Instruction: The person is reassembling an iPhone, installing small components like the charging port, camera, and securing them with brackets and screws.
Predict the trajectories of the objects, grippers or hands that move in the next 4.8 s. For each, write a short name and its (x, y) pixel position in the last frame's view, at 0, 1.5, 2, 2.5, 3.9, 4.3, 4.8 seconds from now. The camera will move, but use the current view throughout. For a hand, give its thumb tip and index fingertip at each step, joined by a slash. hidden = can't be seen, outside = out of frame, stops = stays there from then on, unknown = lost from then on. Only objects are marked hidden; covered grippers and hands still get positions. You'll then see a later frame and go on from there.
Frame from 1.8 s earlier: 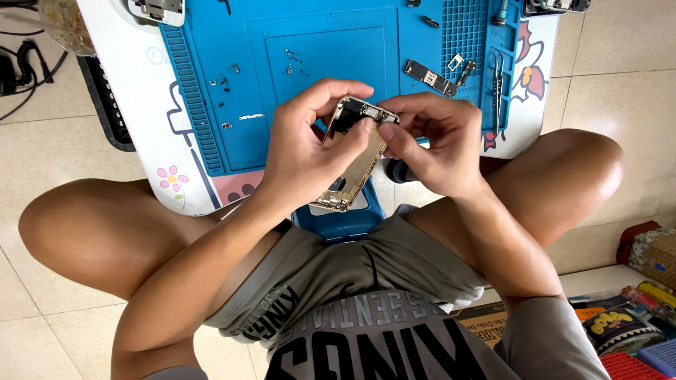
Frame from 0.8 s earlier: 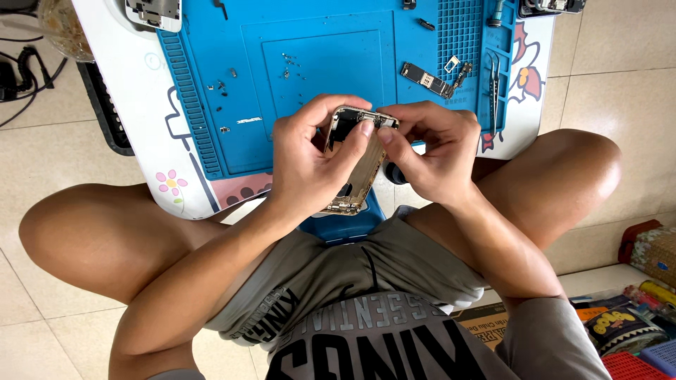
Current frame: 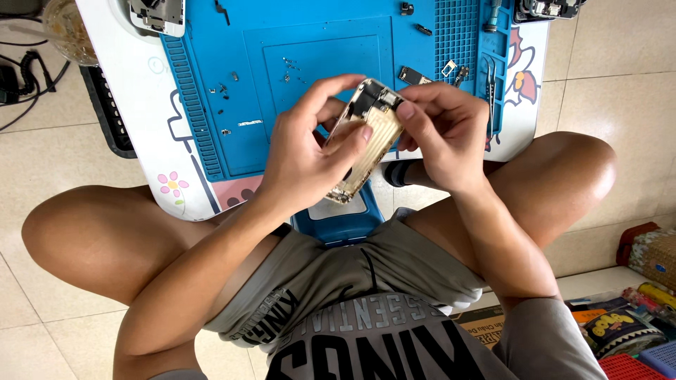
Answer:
gold iPhone rear housing: (364, 140) (370, 87) (356, 101) stops
left hand: (368, 126)/(365, 79) (271, 49)/(261, 20) (280, 49)/(268, 25) (275, 48)/(266, 25) (310, 97)/(285, 56) (316, 100)/(292, 60) (298, 99)/(273, 63)
right hand: (400, 107)/(393, 99) (397, 112)/(407, 113) (374, 135)/(387, 120) (370, 129)/(386, 117) (516, 51)/(510, 58) (505, 31)/(508, 11) (493, 28)/(492, 17)

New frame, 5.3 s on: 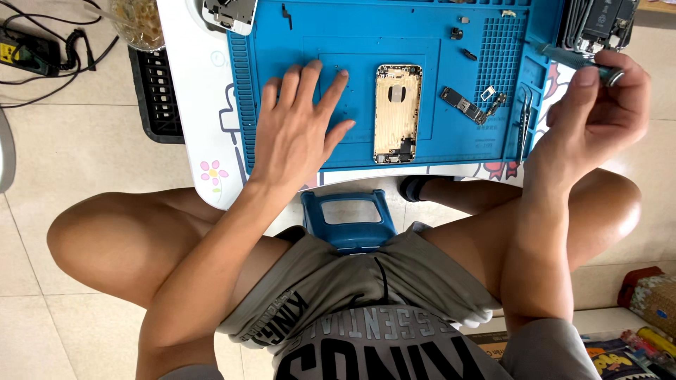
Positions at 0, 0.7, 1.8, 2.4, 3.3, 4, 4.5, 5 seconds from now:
teal precision screwdriver: (570, 59) (548, 93) (498, 108) (488, 110) (488, 120) (491, 109) (543, 95) (548, 104)
left hand: (354, 118)/(341, 72) (340, 116)/(319, 74) (269, 90)/(266, 85) (276, 92)/(275, 82) (236, 31)/(235, 21) (308, 77)/(308, 72) (345, 93)/(346, 82) (345, 90)/(346, 75)
right hand: (594, 69)/(592, 67) (592, 81)/(551, 78) (509, 96)/(470, 101) (498, 96)/(461, 101) (501, 101)/(461, 106) (511, 84)/(468, 89) (555, 74)/(526, 71) (531, 105)/(542, 112)

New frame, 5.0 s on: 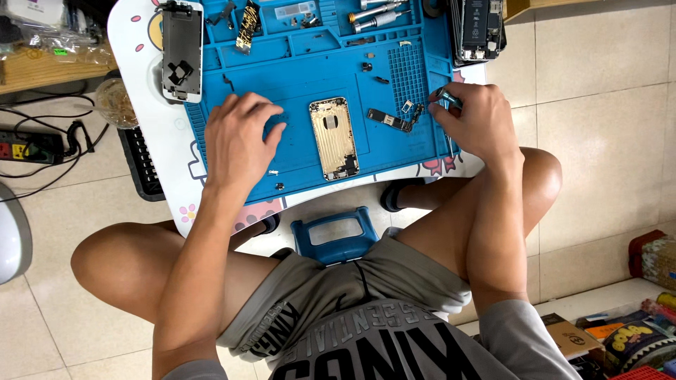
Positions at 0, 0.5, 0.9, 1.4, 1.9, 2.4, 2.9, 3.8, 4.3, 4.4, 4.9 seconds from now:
teal precision screwdriver: (450, 102) (435, 102) (436, 99) (412, 98) (398, 101) (390, 109) (389, 111) stops
left hand: (283, 124)/(280, 113) (282, 122)/(279, 111) (280, 123)/(277, 110) (278, 129)/(278, 111) (279, 130)/(279, 111) (260, 122)/(272, 110) (262, 130)/(266, 110) (256, 133)/(266, 105) (260, 125)/(276, 95) (267, 117)/(279, 91) (319, 115)/(298, 85)
right hand: (436, 105)/(446, 109) (430, 118)/(438, 111) (425, 105)/(437, 110) (398, 94)/(403, 98) (383, 97)/(382, 93) (373, 109)/(378, 102) (372, 110)/(377, 105) stops

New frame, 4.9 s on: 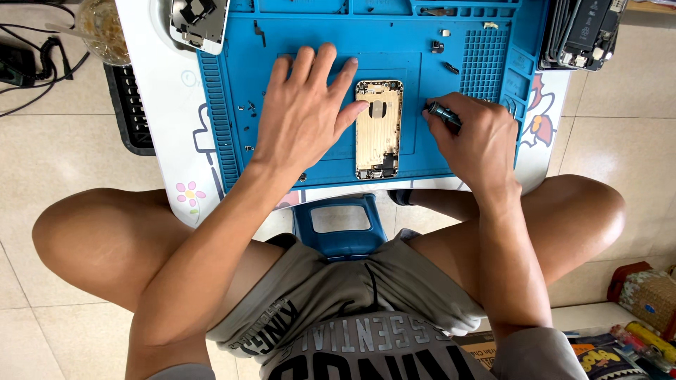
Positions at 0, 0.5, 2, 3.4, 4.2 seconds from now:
left hand: (366, 104)/(347, 59) (366, 105)/(344, 55) (369, 107)/(356, 57) (314, 137)/(306, 78) (319, 154)/(310, 105)

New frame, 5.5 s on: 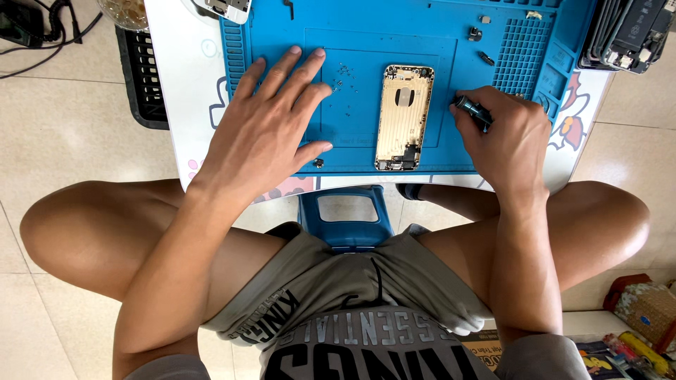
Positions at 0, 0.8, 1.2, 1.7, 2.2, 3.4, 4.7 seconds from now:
teal precision screwdriver: (476, 112) (476, 112) (475, 112) (474, 112) (471, 112) (457, 160) (456, 160)
left hand: (329, 143)/(322, 92) (332, 136)/(330, 90) (329, 133)/(326, 96) (336, 94)/(326, 91) (338, 95)/(327, 92) (412, 143)/(414, 146) (418, 145)/(416, 147)
right hand: (458, 105)/(463, 95) (459, 106)/(463, 96) (458, 107)/(463, 96) (457, 108)/(463, 97) (456, 109)/(464, 102) (430, 145)/(424, 149) (428, 143)/(427, 153)

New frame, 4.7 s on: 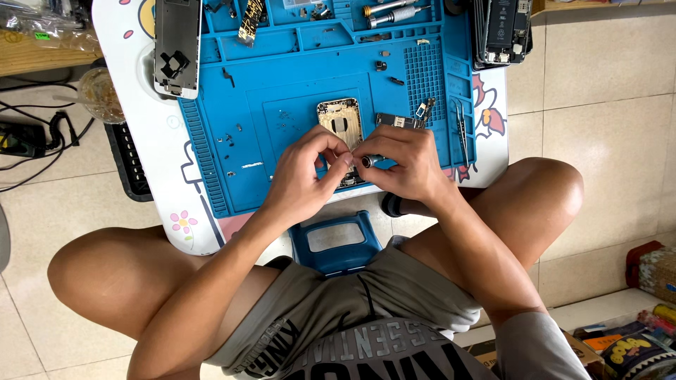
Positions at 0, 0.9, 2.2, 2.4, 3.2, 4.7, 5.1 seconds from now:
teal precision screwdriver: (378, 161) (521, 52) (405, 119) (385, 132) (375, 135) stops
left hand: (348, 158)/(348, 159) (338, 148)/(343, 142) (245, 102)/(247, 102) (267, 136)/(262, 118) (252, 149)/(276, 123) (245, 145)/(262, 136) (249, 140)/(262, 118)
right hand: (353, 154)/(353, 161) (502, 41)/(505, 64) (394, 117)/(386, 110) (368, 129)/(363, 111) (362, 134)/(359, 112) stops

